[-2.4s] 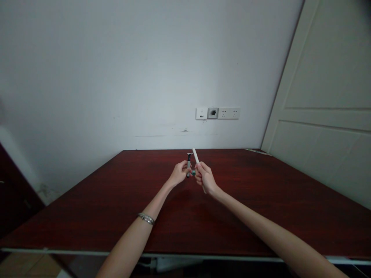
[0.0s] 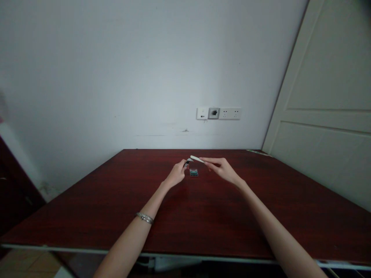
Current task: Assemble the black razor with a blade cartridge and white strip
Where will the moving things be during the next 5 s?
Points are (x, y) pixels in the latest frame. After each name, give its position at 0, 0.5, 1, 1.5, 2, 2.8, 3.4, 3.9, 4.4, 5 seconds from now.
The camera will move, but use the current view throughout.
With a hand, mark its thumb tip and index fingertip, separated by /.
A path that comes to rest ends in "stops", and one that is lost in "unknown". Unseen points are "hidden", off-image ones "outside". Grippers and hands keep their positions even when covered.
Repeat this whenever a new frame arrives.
white toothbrush: (204, 162) (203, 164) (204, 162) (208, 158) (200, 152) (198, 152) (202, 146) (203, 153) (203, 153) (196, 160)
left hand: (186, 168)/(190, 167) (186, 168)/(190, 167) (186, 168)/(189, 167) (191, 168)/(190, 166) (192, 164)/(193, 163) (191, 164)/(192, 163) (194, 168)/(189, 167) stops
right hand: (207, 163)/(201, 158) (205, 166)/(198, 161) (206, 165)/(199, 160) (209, 160)/(203, 154) (201, 153)/(197, 150) (198, 153)/(195, 150) (202, 146)/(199, 144) (203, 153)/(199, 150) (204, 154)/(200, 149) (197, 161)/(192, 156)

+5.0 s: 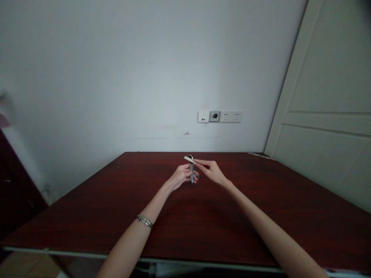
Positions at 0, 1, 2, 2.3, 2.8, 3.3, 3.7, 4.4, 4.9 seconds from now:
black and silver razor handle: (192, 169) (186, 165) stops
white toothbrush: (197, 164) (207, 157) (205, 171) (201, 183) stops
left hand: (194, 172)/(197, 167) (190, 168)/(189, 162) stops
right hand: (198, 164)/(193, 159) (208, 158)/(205, 151) (206, 172)/(204, 173) (202, 183)/(199, 183) (201, 185)/(198, 184) (197, 174)/(195, 174) stops

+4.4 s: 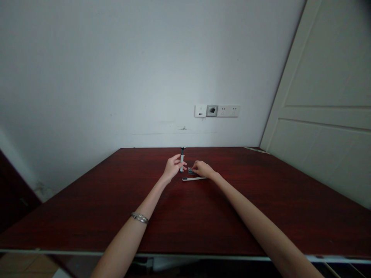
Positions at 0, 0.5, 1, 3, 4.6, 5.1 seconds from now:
black and silver razor handle: (182, 160) (182, 160) (182, 160) (181, 158) (178, 157) (173, 156)
razor blade cartridge: (191, 170) (191, 170) (191, 170) (189, 162) (186, 161) (189, 156)
left hand: (186, 162)/(185, 156) (185, 163)/(185, 156) (185, 163)/(185, 157) (186, 162)/(183, 157) (181, 159)/(179, 155) (177, 157)/(175, 153)
right hand: (193, 170)/(192, 171) (193, 170)/(192, 171) (192, 170)/(192, 171) (190, 161)/(189, 162) (189, 162)/(188, 161) (193, 157)/(192, 156)

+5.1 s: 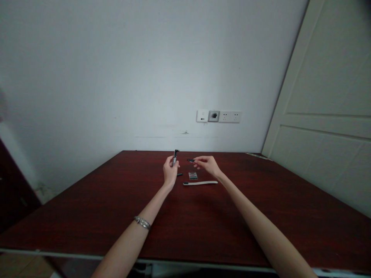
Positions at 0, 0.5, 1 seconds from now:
black and silver razor handle: (174, 160) (184, 162) (191, 170)
left hand: (179, 161)/(177, 157) (186, 164)/(186, 164) (195, 172)/(193, 170)

